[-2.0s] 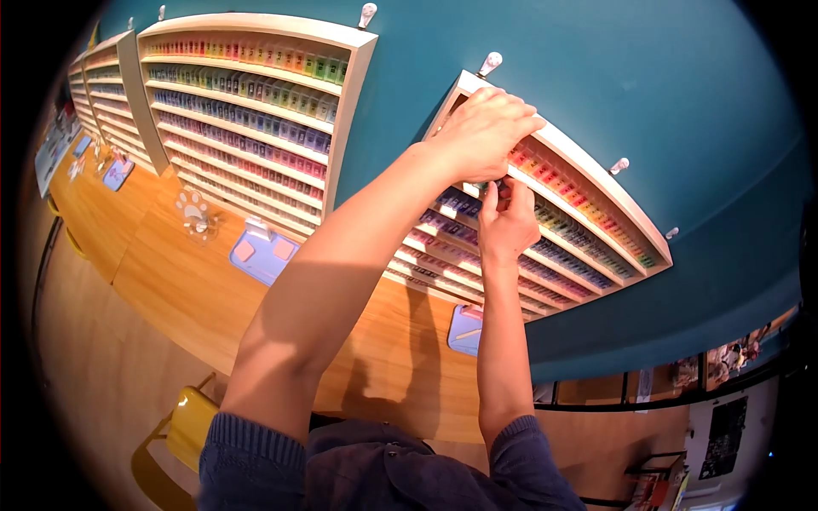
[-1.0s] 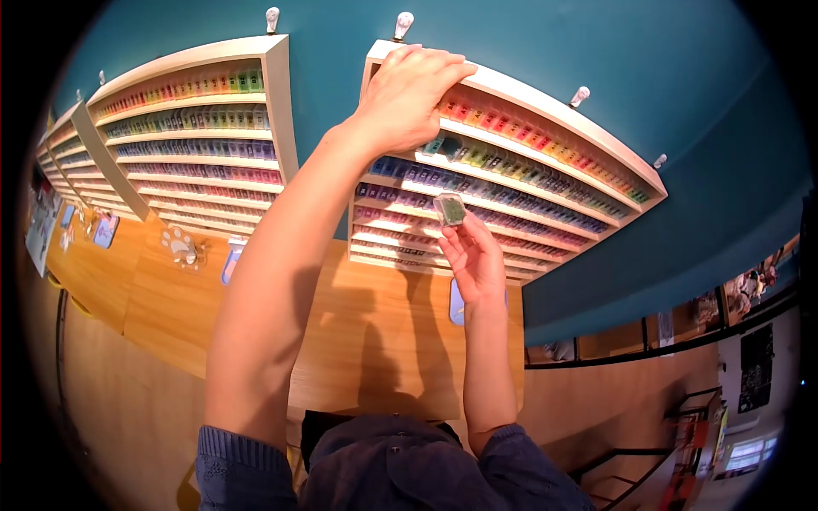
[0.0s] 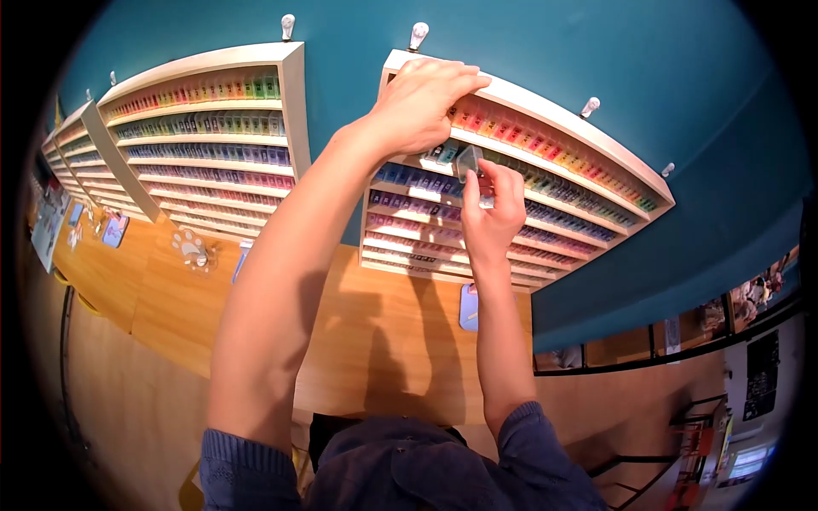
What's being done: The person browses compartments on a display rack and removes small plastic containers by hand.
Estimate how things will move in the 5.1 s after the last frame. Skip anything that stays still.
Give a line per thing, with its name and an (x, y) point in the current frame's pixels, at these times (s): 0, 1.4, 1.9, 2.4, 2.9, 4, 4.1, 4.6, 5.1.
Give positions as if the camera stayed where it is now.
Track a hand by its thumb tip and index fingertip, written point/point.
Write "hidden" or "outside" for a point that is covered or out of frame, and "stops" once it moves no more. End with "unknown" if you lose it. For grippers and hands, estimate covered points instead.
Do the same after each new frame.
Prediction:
left hand: (438, 102)/(485, 77) (394, 190)/(419, 146) (391, 189)/(406, 142) (399, 191)/(401, 145) (394, 191)/(395, 144) (361, 268)/(368, 233) (358, 316)/(363, 286) (352, 365)/(353, 337) (391, 262)/(411, 224)
right hand: (471, 174)/(481, 162) (438, 187)/(444, 149) (434, 186)/(436, 146) (413, 183)/(414, 143) (415, 188)/(417, 148) (416, 175)/(425, 139) (418, 178)/(422, 139) (430, 379)/(436, 358) (490, 383)/(508, 377)

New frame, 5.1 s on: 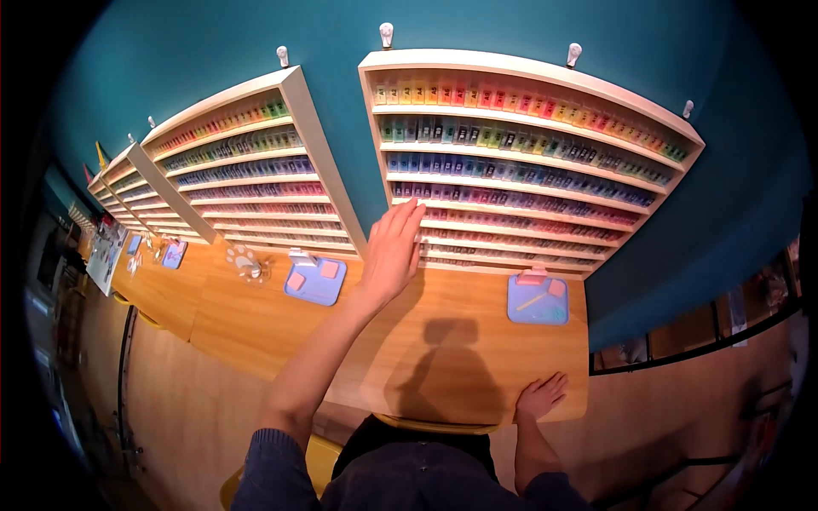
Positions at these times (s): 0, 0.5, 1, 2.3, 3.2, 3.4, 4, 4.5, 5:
left hand: (410, 245)/(421, 205) (404, 203)/(433, 163) (428, 201)/(458, 167) (458, 202)/(497, 169) (495, 204)/(528, 175) (507, 198)/(533, 170) (512, 204)/(533, 176) (523, 187)/(527, 166) (532, 198)/(548, 170)

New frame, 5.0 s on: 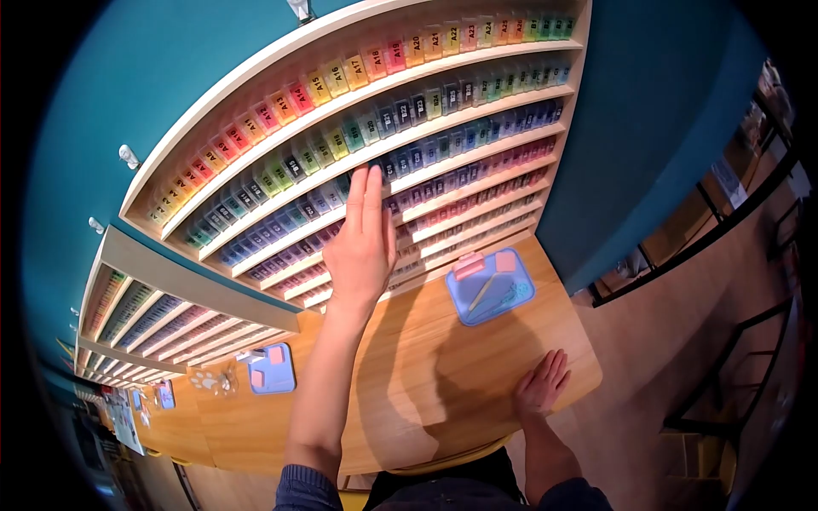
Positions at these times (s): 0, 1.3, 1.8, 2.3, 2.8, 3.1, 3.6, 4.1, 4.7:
left hand: (379, 209)/(370, 166) (399, 205)/(402, 154) (413, 193)/(419, 145) (423, 189)/(435, 141) (452, 178)/(472, 129) (446, 178)/(461, 131) (472, 168)/(487, 121) (489, 166)/(519, 114) (501, 158)/(522, 113)

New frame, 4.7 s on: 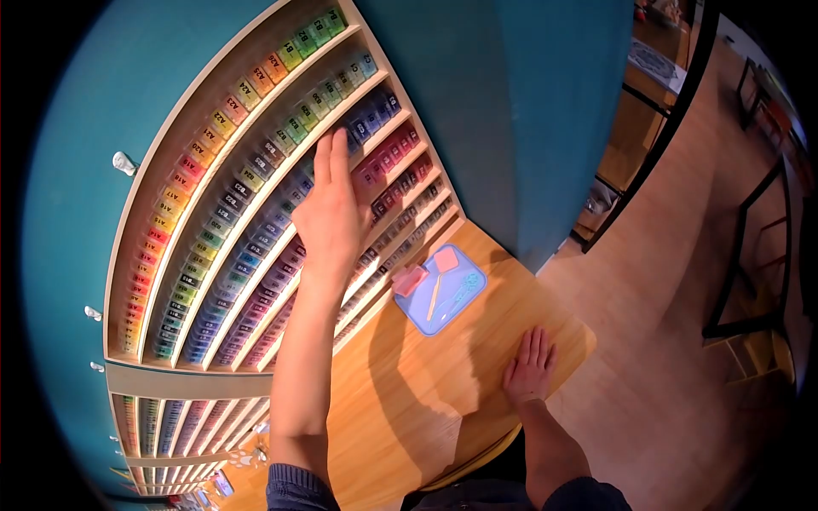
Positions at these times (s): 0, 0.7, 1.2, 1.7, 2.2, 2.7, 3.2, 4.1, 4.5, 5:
left hand: (348, 182)/(340, 130) (365, 160)/(359, 107) (376, 150)/(370, 101) (383, 174)/(390, 124) (387, 337)/(379, 342) (267, 383)/(244, 373) (249, 372)/(218, 357) (252, 360)/(226, 341) (252, 356)/(229, 335) (255, 347)/(237, 324)

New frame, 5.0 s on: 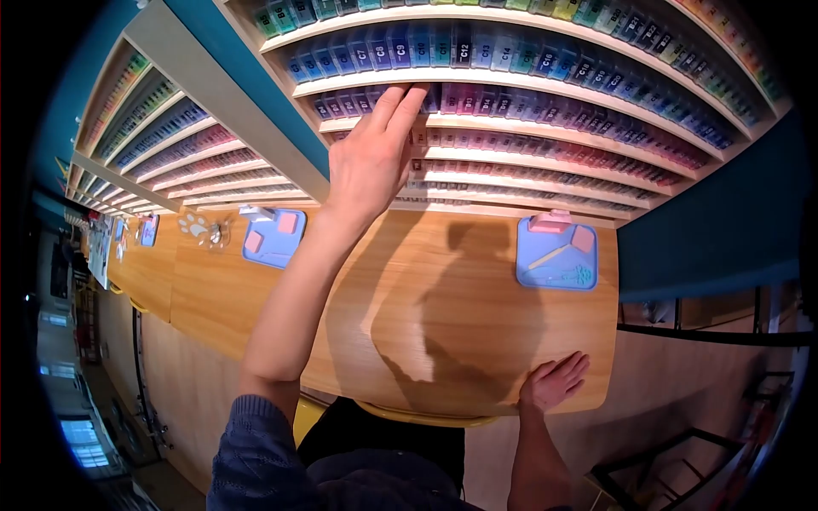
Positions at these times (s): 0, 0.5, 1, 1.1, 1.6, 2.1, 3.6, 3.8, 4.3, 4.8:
left hand: (400, 134)/(423, 91) (437, 138)/(459, 88) (454, 136)/(480, 90) (468, 140)/(496, 94) (467, 154)/(506, 107) (501, 147)/(530, 98) (548, 141)/(586, 109) (547, 143)/(584, 108) (589, 150)/(624, 124) (614, 159)/(653, 135)

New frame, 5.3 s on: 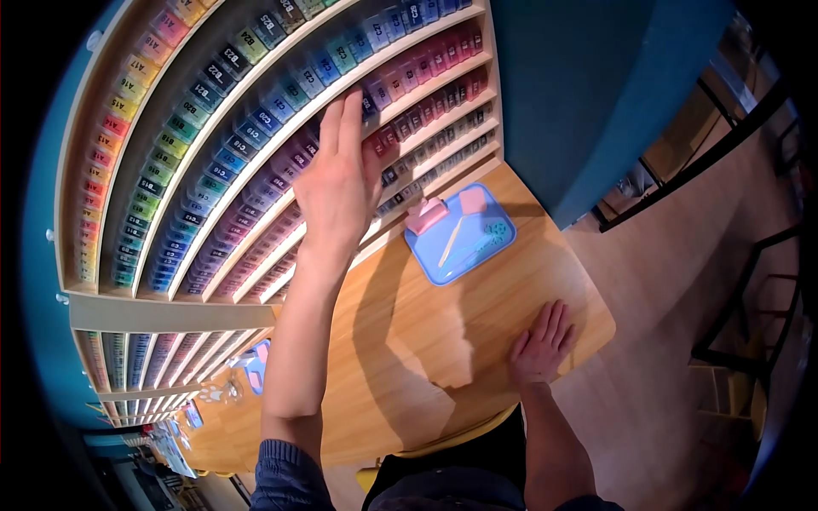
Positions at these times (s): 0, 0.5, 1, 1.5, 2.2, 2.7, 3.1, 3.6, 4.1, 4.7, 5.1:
left hand: (361, 148)/(360, 90) (376, 136)/(373, 84) (411, 110)/(408, 61) (444, 92)/(442, 40) (460, 86)/(463, 31) (477, 109)/(493, 47) (443, 302)/(435, 301) (284, 333)/(263, 311) (256, 321)/(228, 297) (241, 312)/(221, 287) (246, 320)/(226, 290)

